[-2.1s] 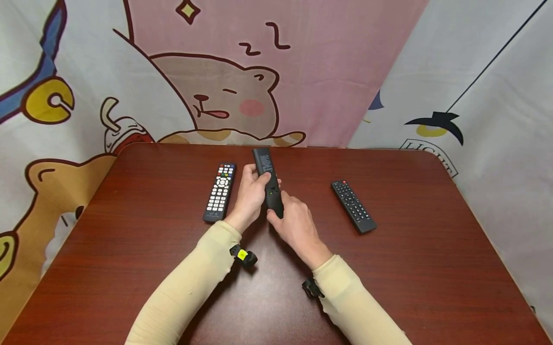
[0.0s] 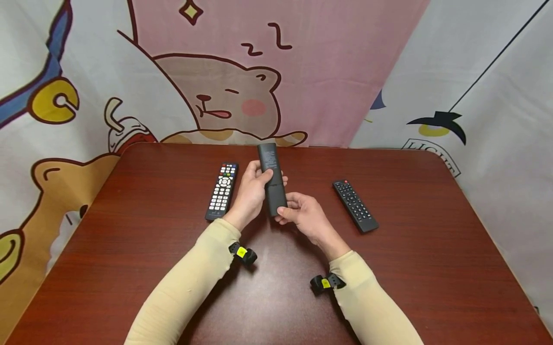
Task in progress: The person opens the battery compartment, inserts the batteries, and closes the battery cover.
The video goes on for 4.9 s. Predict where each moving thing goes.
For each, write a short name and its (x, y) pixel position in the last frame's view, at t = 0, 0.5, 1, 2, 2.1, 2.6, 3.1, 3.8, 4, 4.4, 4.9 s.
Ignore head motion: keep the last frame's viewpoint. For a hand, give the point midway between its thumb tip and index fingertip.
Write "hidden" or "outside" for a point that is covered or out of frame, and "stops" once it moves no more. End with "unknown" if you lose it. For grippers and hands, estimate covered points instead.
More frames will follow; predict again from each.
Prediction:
black remote control: (273, 179) (271, 178) (271, 181) (257, 179) (256, 178) (249, 174) (240, 172) (221, 171) (215, 173) (207, 175) (201, 177)
left hand: (277, 166) (276, 166) (276, 168) (260, 162) (259, 161) (253, 158) (243, 156) (227, 155) (222, 156) (214, 157) (209, 163)
right hand: (283, 206) (281, 205) (281, 208) (284, 207) (285, 207) (287, 206) (291, 204) (301, 197) (304, 193) (310, 187) (314, 186)

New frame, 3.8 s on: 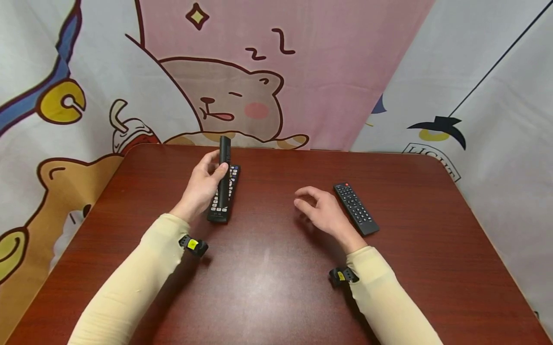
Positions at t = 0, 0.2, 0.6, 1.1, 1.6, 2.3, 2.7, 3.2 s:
black remote control: (224, 172) (218, 174) (209, 176) (204, 178) (200, 182) (197, 186) stops
left hand: (230, 156) (225, 157) (217, 159) (212, 164) (209, 169) (206, 175) stops
right hand: (302, 199) (305, 195) (312, 189) (315, 188) (317, 187) (325, 187) (328, 187) (332, 186)

